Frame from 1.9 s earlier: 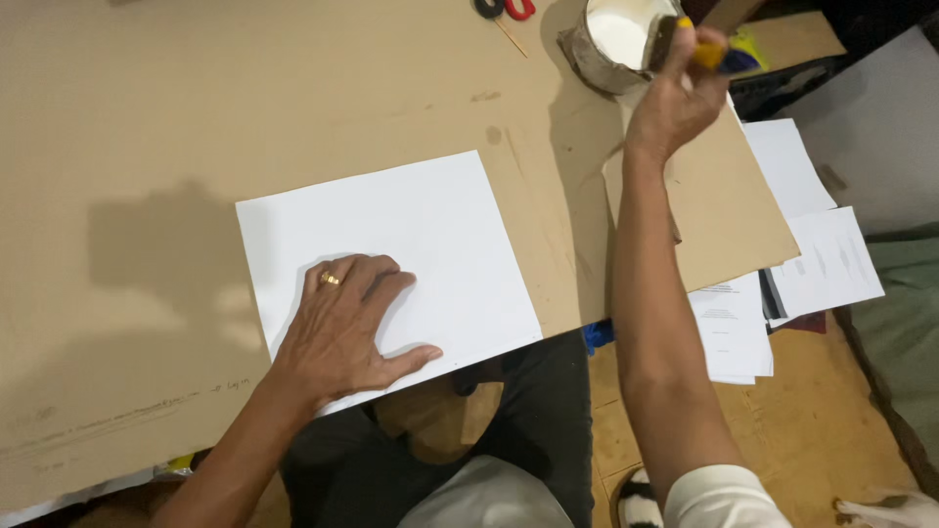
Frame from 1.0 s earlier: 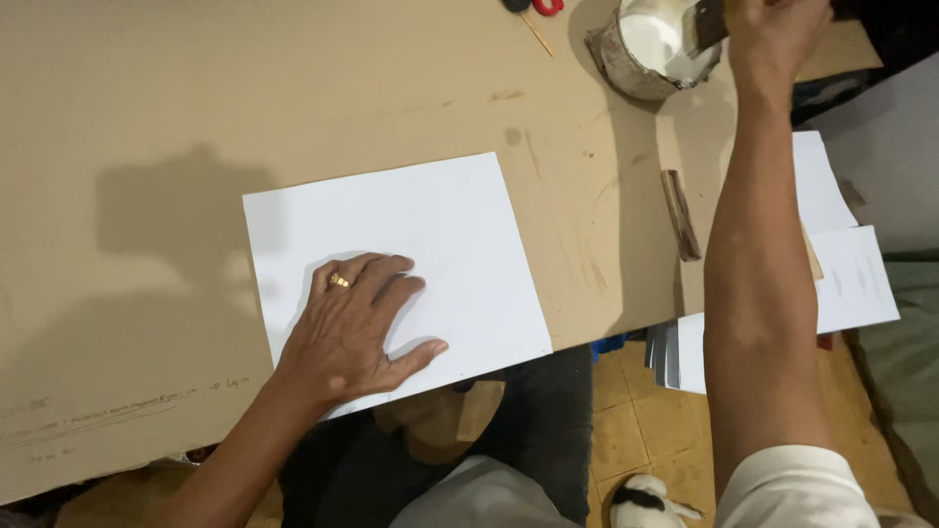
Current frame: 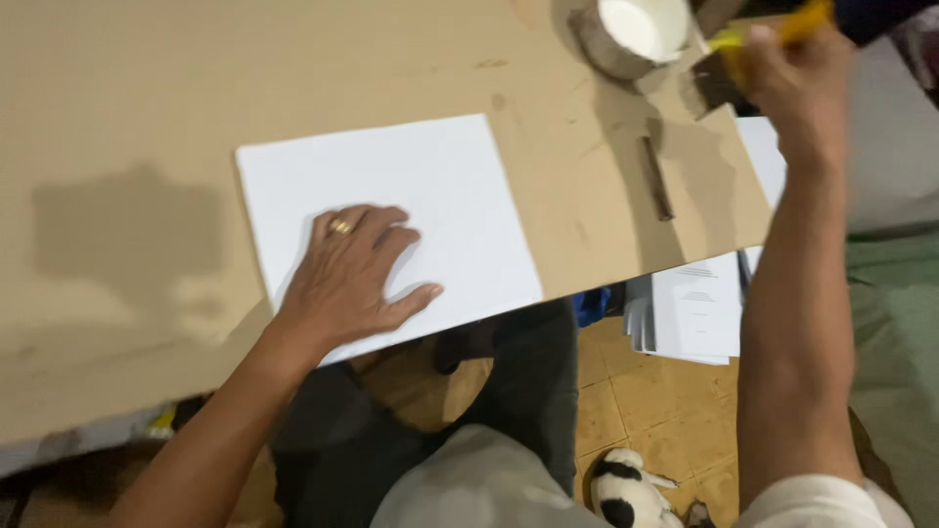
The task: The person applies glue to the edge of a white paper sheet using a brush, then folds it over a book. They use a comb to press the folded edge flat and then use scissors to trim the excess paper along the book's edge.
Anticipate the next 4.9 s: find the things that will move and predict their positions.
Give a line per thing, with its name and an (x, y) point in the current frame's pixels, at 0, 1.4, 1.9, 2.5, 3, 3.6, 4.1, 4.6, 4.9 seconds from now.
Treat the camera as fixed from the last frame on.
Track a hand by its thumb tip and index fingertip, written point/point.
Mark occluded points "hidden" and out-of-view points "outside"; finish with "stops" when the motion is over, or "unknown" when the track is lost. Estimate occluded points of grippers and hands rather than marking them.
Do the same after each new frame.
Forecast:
paintbrush with yellow and blue handle: (751, 53) (451, 356) (637, 319) (533, 336) (604, 342) (386, 420) (336, 440) (352, 432) (596, 316)
left hand: (434, 289)/(412, 244) (403, 253)/(414, 237) (411, 266)/(418, 239) stops
right hand: (759, 26)/(763, 51) (415, 364)/(432, 341) (594, 309)/(621, 299) (530, 349)/(526, 312) (565, 343)/(578, 328) (363, 424)/(358, 394) (308, 439)/(302, 404) (313, 427)/(317, 402) (567, 309)/(571, 303)

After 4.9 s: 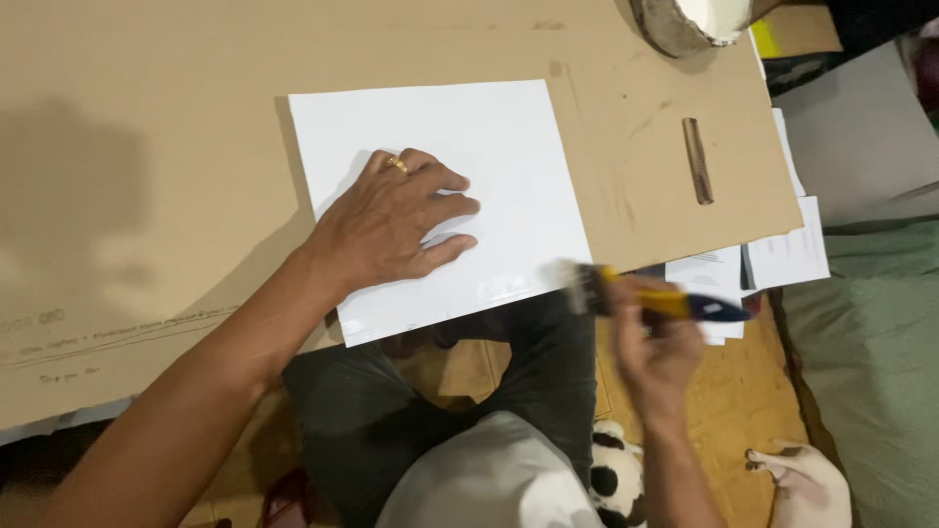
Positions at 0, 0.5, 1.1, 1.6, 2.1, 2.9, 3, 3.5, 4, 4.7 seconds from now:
paintbrush with yellow and blue handle: (653, 298) (695, 295) (428, 407) (412, 412) (726, 299) (407, 407) (337, 454) (749, 96) (775, 124) (775, 124)
blank white paper sheet: (445, 202) (445, 202) (445, 202) (445, 202) (445, 202) (445, 202) (445, 202) (445, 202) (445, 202) (467, 183)
left hand: (467, 244)/(472, 212) (466, 244)/(468, 214) (474, 243)/(473, 215) (472, 244)/(472, 214) (467, 244)/(470, 214) (474, 243)/(472, 218) (471, 242)/(470, 216) (462, 229)/(458, 193) (454, 222)/(438, 197) (454, 216)/(435, 194)
right hand: (623, 290)/(625, 284) (669, 282)/(671, 282) (406, 386)/(425, 385) (392, 408)/(381, 379) (701, 281)/(695, 281) (379, 386)/(396, 374) (323, 453)/(319, 411) (766, 96)/(739, 98) (568, 56)/(559, 40) (550, 165)/(537, 156)

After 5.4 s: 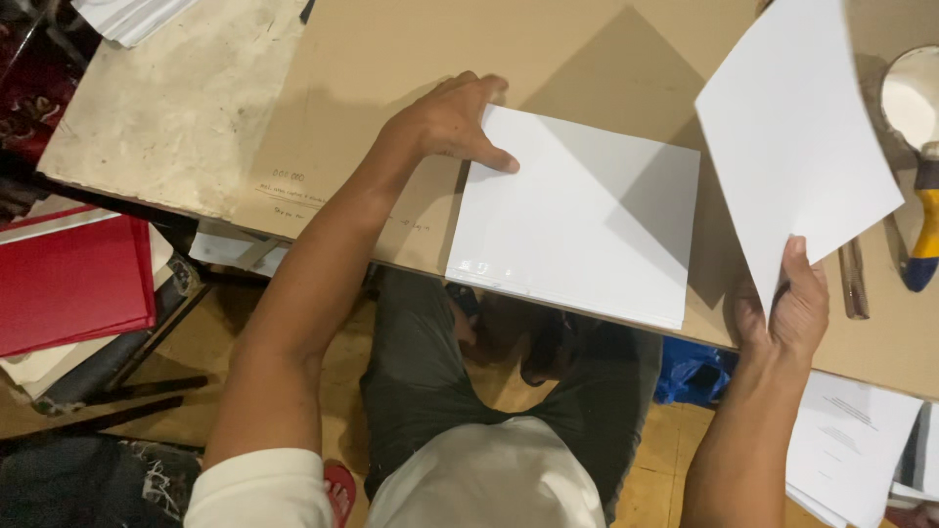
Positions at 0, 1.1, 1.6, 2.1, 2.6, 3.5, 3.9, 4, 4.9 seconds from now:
blank white paper sheet: (795, 144) (759, 147) (837, 138) (737, 85) (667, 163) (814, 146) (789, 148) (770, 143) (695, 151)
stack of white pages with blank top: (575, 216) (264, 136) (243, 153) stops
book block with printed title page: hidden (521, 219) (521, 219) (521, 219) (521, 219) (521, 219) (570, 211) (568, 219) (568, 219)
left hand: (511, 170)/(502, 94) (158, 133)/(162, 96) (255, 75)/(207, 40) (723, 205)/(789, 156) (489, 146)/(494, 148) (467, 286)/(447, 244) (461, 267)/(445, 229) stops
right hand: (794, 237)/(795, 204) (793, 240)/(789, 221) (823, 244)/(831, 230) (685, 249)/(814, 198) (810, 250)/(816, 238) (800, 267)/(800, 245) (778, 273)/(782, 248) (769, 267)/(772, 238) (733, 254)/(735, 238)

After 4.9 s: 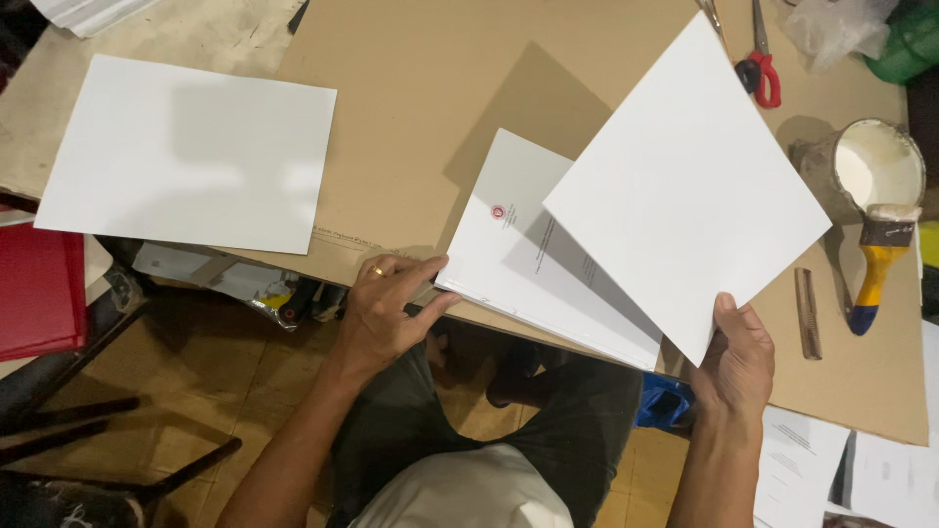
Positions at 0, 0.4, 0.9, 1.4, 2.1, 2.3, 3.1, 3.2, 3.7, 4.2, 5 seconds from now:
blank white paper sheet: (690, 198) (619, 218) (607, 233) (594, 243) (573, 246) (574, 247) (577, 246) (576, 246) (588, 230) stops
book block with printed title page: (558, 249) (558, 249) (558, 249) (558, 249) (558, 249) (558, 249) (571, 248) (572, 248) (586, 232) stops
left hand: (455, 296)/(444, 263) (457, 299)/(443, 250) (456, 297)/(452, 271) (457, 296)/(454, 277) (453, 296)/(453, 280) (455, 295)/(453, 282) (456, 300)/(457, 291) (457, 298)/(462, 296) (477, 291)/(475, 282) (513, 308)/(521, 294) (591, 326)/(598, 327)
right hand: (720, 296)/(719, 280) (684, 297)/(681, 287) (672, 297)/(670, 295) (663, 300)/(675, 313) (670, 303)/(680, 288) (671, 305)/(682, 289) (659, 379)/(653, 365) (660, 376)/(654, 360) (668, 350)/(669, 343) (541, 321)/(539, 305) (653, 351)/(645, 338)

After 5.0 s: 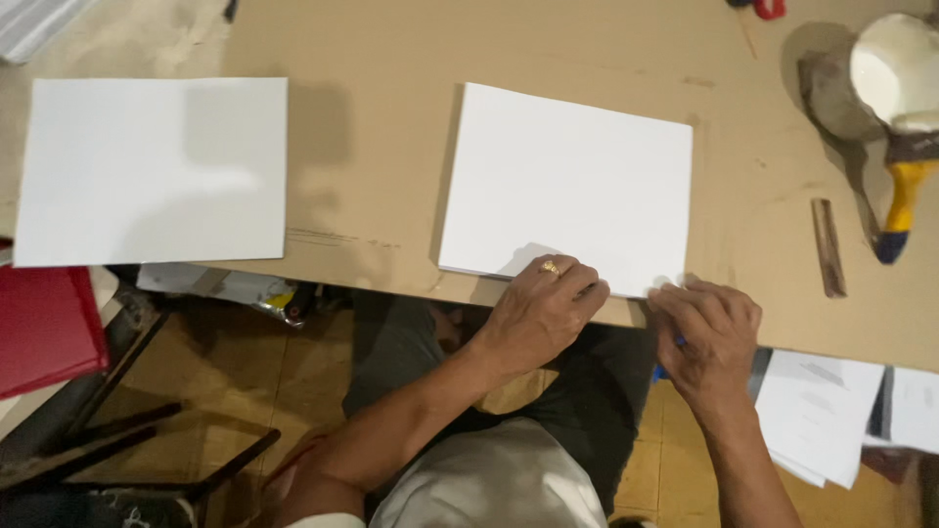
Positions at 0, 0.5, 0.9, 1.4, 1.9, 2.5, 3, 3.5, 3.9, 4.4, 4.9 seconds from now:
flat brown comb-like stick: (829, 248) (829, 248) (812, 257) (534, 296) (679, 316) (479, 289) (549, 274) (583, 285) (693, 318) (716, 308) (796, 253)
left hand: (588, 293)/(596, 293) (453, 276)/(461, 261) (462, 270)/(464, 253) (456, 258)/(467, 194) (457, 265)/(472, 197) (449, 228)/(472, 201) (455, 265)/(467, 196) (447, 269)/(462, 197) (448, 266)/(461, 197) (445, 268)/(458, 198) (478, 284)/(486, 254)
right hand: (660, 309)/(649, 298) (716, 286)/(715, 283) (812, 282)/(848, 254) (525, 356)/(542, 284) (657, 344)/(680, 299) (467, 349)/(477, 283) (520, 329)/(561, 270) (592, 336)/(612, 300) (665, 360)/(704, 318) (689, 340)/(718, 295) (741, 243)/(768, 220)

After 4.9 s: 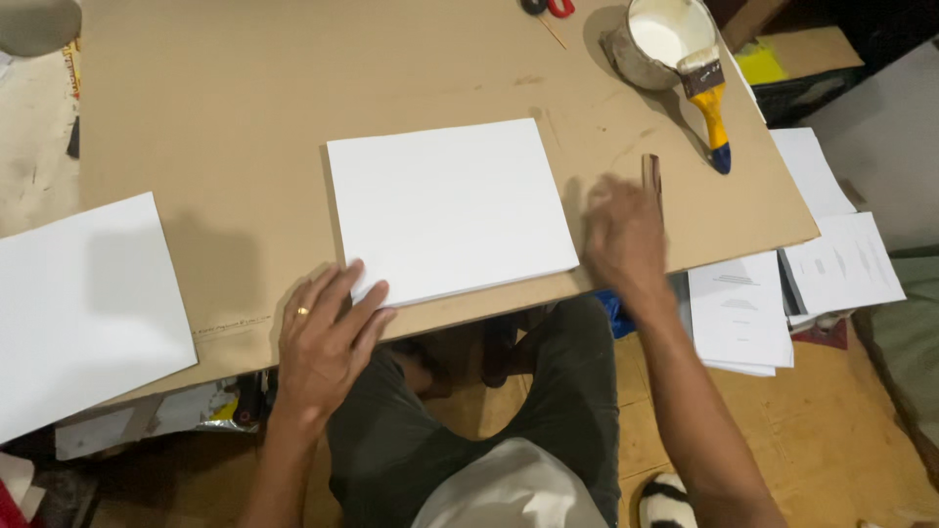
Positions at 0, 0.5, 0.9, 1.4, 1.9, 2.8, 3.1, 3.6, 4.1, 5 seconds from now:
blank white paper sheet: (450, 210) (417, 197) (424, 194) (424, 194) (424, 194) (424, 194) (424, 194) (424, 194) (424, 194) (438, 183)
book block with printed title page: (450, 211) (417, 198) (424, 195) (424, 195) (424, 195) (424, 195) (424, 195) (424, 195) (424, 195) (438, 185)
black ballpoint pen: hidden hidden hidden hidden hidden outside (509, 144) (490, 142) (451, 97) (509, 81)
left hand: (391, 314)/(387, 284) (308, 259)/(297, 224) (277, 271)/(293, 227) (279, 277)/(294, 232) (320, 233)/(291, 207) (318, 135)/(329, 145) (317, 142)/(326, 150) (309, 131)/(303, 155) (347, 182)/(335, 169) (462, 246)/(487, 227)
right hand: (596, 199)/(611, 173) (463, 260)/(462, 243) (330, 260)/(324, 240) (493, 322)/(475, 306) (532, 131)/(534, 114) outside (454, 168)/(443, 168) (443, 174)/(435, 176) (429, 126)/(435, 148) outside

